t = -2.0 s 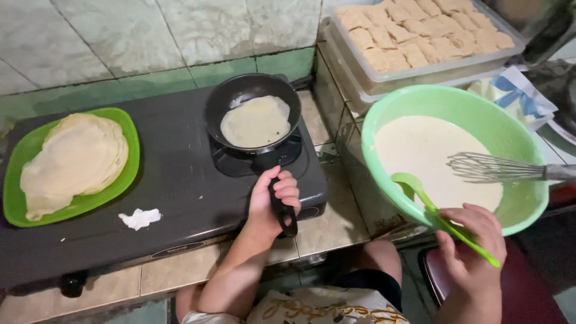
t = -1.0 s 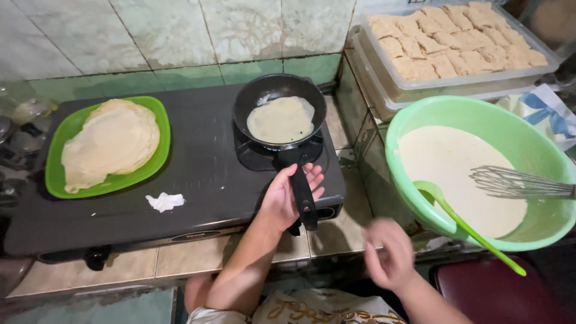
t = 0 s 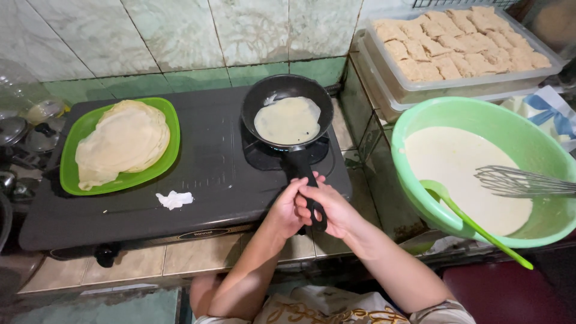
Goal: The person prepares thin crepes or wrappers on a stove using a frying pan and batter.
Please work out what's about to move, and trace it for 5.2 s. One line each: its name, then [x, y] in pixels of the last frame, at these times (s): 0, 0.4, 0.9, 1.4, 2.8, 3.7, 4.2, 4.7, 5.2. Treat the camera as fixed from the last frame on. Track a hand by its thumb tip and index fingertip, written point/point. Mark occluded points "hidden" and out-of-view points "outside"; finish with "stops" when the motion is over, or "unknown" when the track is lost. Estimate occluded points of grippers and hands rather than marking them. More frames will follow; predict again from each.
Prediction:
left hand: [300, 180]/[314, 177] [303, 192]/[316, 189] stops
right hand: [303, 187]/[301, 190] [301, 202]/[303, 204] stops

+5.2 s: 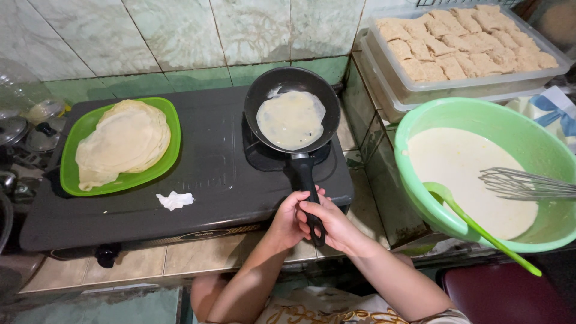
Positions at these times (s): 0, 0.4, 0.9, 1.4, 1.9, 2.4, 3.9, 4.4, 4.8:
black frying pan: [292, 120] [291, 121] [290, 128] [285, 127] [272, 119] [72, 131] [91, 131] [44, 108] [34, 91]
thin pale crepe: [292, 120] [290, 120] [293, 122] [288, 120] [281, 111] [116, 116] [158, 143] [132, 135] [143, 139]
left hand: [305, 191]/[318, 189] [305, 181]/[318, 179] [316, 176]/[328, 184] [310, 171]/[321, 178] [278, 154]/[276, 162] [114, 199]/[112, 208] [78, 212]/[68, 206] [49, 204]/[39, 198] [69, 190]/[45, 185]
right hand: [303, 202]/[305, 206] [303, 200]/[303, 206] [303, 192]/[305, 198] [326, 182]/[310, 198] [340, 190]/[329, 191] [218, 166]/[206, 157] [143, 160]/[145, 129] [155, 135]/[156, 106] [188, 125]/[186, 97]

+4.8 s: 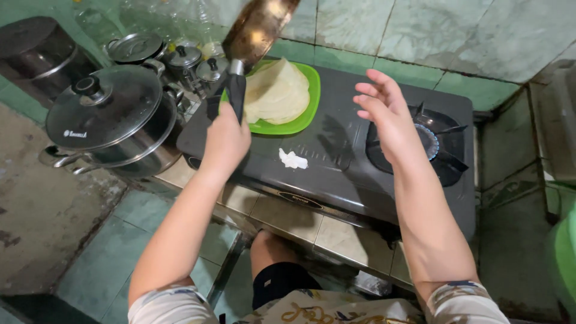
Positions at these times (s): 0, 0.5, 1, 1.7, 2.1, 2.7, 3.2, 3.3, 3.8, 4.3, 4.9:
black frying pan: [256, 34] [430, 79] [515, 131] [533, 123] [564, 122] outside outside outside outside outside [524, 171]
left hand: [242, 120]/[231, 110] [381, 175]/[373, 177] [428, 211]/[419, 215] [436, 204]/[439, 209] [453, 208]/[454, 214] [559, 222]/[551, 227] outside/[562, 241] outside/[564, 238] outside [526, 218]/[504, 215] [455, 226]/[440, 232]
right hand: [363, 99]/[368, 73] [504, 207]/[517, 187] outside outside outside outside outside outside unknown

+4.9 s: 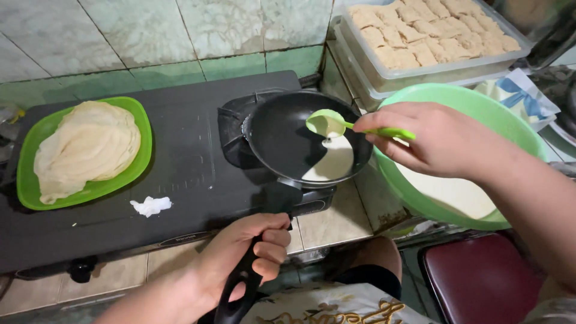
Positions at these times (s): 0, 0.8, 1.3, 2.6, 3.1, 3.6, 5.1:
black frying pan: [305, 145] [318, 132] [320, 122] [295, 143] [298, 133] [290, 159] [305, 152]
green plastic ladle: [353, 127] [371, 117] [369, 112] [341, 124] [343, 119] [327, 135] [342, 133]
left hand: [280, 216]/[271, 229] [286, 219]/[289, 222] [287, 225]/[289, 225] [253, 224]/[256, 226] [252, 228]/[256, 230] [252, 242]/[229, 256] [256, 232]/[260, 233]
right hand: [374, 142]/[361, 129] [405, 145]/[386, 126] [398, 141]/[381, 120] [364, 140]/[351, 125] [367, 138]/[354, 123] [348, 151]/[337, 137] [368, 151]/[355, 136]

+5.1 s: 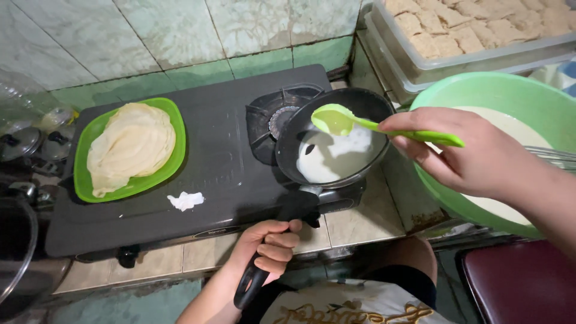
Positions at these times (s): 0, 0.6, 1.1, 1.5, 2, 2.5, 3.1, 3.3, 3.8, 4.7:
black frying pan: [332, 146] [327, 152] [323, 157] [319, 155] [312, 156] [312, 146] [307, 144] [313, 145] [292, 129] [296, 119]
green plastic ladle: [373, 126] [370, 132] [355, 138] [353, 138] [349, 136] [372, 108] [377, 103] [379, 104] [529, 81] [493, 195]
left hand: [282, 224]/[286, 225] [287, 227]/[284, 231] [288, 228]/[274, 238] [288, 227]/[269, 242] [284, 227]/[264, 241] [284, 231]/[277, 234] [283, 237]/[278, 236] [280, 240]/[276, 239] [273, 208]/[269, 211] [277, 182]/[281, 183]
right hand: [399, 147]/[384, 130] [396, 150]/[382, 134] [380, 156]/[368, 141] [379, 157]/[365, 143] [372, 153]/[360, 139] [401, 100]/[388, 99] [420, 86]/[405, 88] [425, 83]/[410, 86] outside/[562, 81] [506, 227]/[497, 202]

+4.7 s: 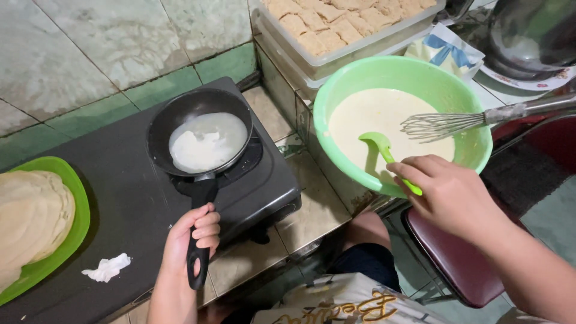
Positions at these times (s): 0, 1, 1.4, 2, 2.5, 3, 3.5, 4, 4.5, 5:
black frying pan: [201, 140] [198, 139] [196, 141] [188, 142] [162, 173] stops
green plastic ladle: [390, 160] [432, 186] [432, 187] [426, 179] [426, 179] hidden hidden hidden hidden hidden
thin pale crepe: [27, 221] [27, 221] [27, 221] [27, 221] [27, 221] [20, 209] [50, 196] [37, 192] outside [1, 175]
left hand: [203, 209]/[206, 209] [180, 211]/[221, 205] [171, 216]/[219, 208] [194, 209]/[219, 203] [34, 279]/[23, 269] outside outside outside outside outside
right hand: [403, 186]/[390, 168] [463, 221]/[452, 198] [464, 213]/[463, 177] [339, 240]/[328, 236] [94, 195]/[61, 187] [22, 170]/[32, 168] [35, 174]/[48, 171] [30, 163]/[37, 162] outside outside

